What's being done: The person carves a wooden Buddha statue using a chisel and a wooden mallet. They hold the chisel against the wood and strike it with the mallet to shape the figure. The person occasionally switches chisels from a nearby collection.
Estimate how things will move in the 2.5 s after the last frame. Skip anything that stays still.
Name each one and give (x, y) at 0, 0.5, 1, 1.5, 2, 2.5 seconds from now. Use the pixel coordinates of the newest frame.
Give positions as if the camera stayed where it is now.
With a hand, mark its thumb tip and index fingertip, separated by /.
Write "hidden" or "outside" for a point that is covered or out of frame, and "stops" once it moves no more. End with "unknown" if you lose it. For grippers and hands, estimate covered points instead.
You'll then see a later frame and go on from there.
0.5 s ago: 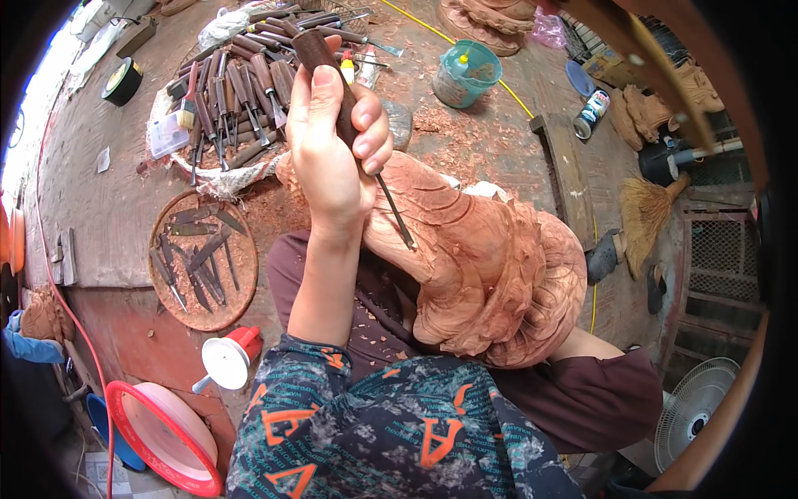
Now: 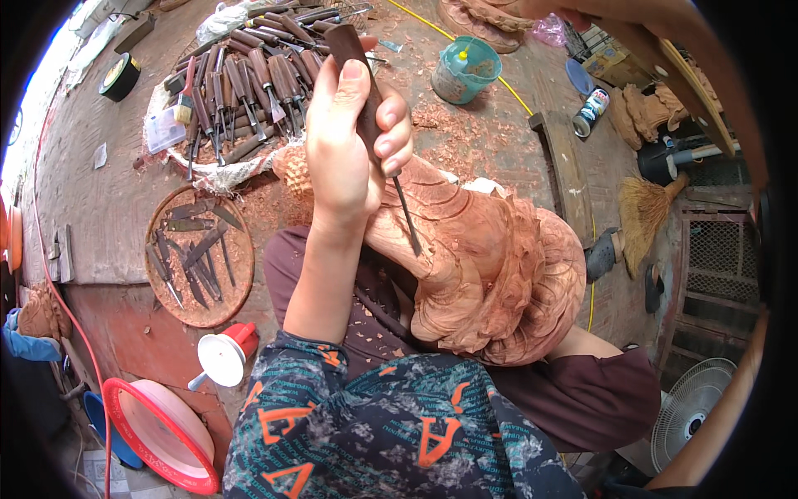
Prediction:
chisel with dark wooden handle: (374, 137) (339, 131) (349, 125) (372, 129) (384, 133) (392, 139)
flat wooden mallet: (686, 90) (666, 92) (686, 82) (680, 105) (673, 107) (684, 109)
left hand: (353, 63)/(383, 47) (300, 60)/(316, 30) (331, 57)/(351, 30) (342, 55)/(369, 35) (362, 57)/(390, 40) (369, 61)/(397, 47)
right hand: (556, 21)/outside (554, 39)/outside (563, 25)/outside (577, 28)/outside (574, 29)/outside (584, 34)/outside

